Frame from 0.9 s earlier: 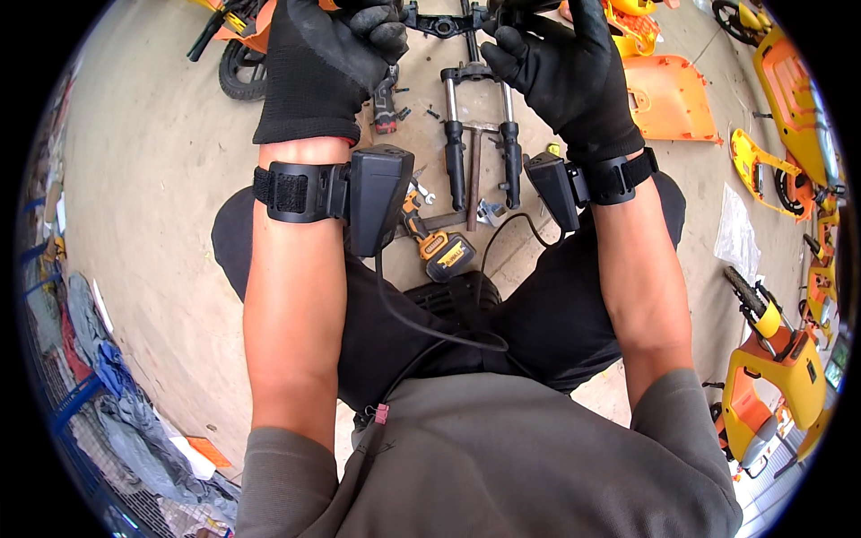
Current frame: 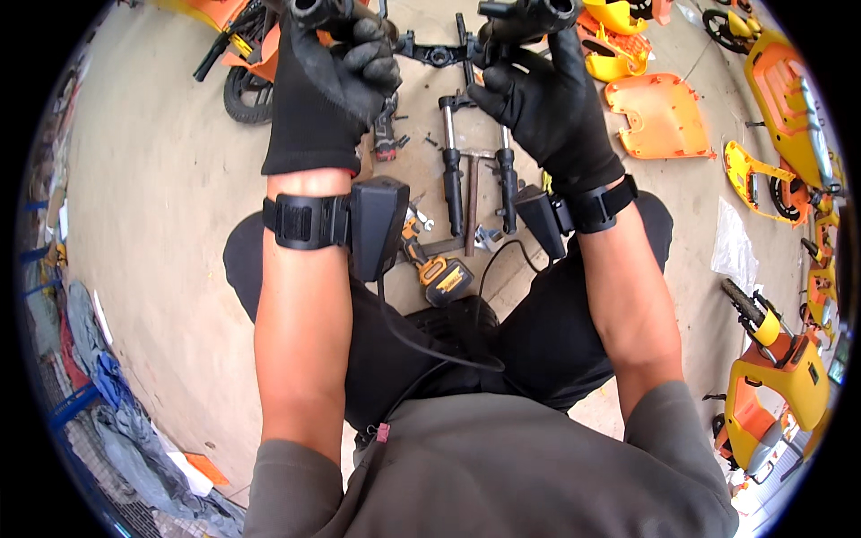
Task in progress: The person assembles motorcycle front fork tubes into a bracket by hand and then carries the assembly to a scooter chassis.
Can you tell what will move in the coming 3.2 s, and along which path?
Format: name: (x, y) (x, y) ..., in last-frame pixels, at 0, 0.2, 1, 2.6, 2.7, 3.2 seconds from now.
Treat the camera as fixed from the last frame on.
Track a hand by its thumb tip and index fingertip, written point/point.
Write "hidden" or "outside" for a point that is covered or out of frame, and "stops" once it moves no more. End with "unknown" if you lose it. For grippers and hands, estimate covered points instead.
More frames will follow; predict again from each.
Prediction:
black fork tube: (336, 13) (342, 20) (345, 17) (358, 16) stops
black fork tube: (530, 19) (531, 26) (532, 21) (545, 23) stops
left hand: outside/(334, 18) outside/(352, 18) outside/(341, 21) (326, 19)/(384, 31) (328, 18)/(381, 27) (330, 22)/(377, 26)
right hand: (555, 23)/(503, 22) (559, 32)/(503, 31) (547, 26)/(502, 22) (528, 62)/(524, 19) (537, 57)/(529, 15) (571, 32)/(507, 28)

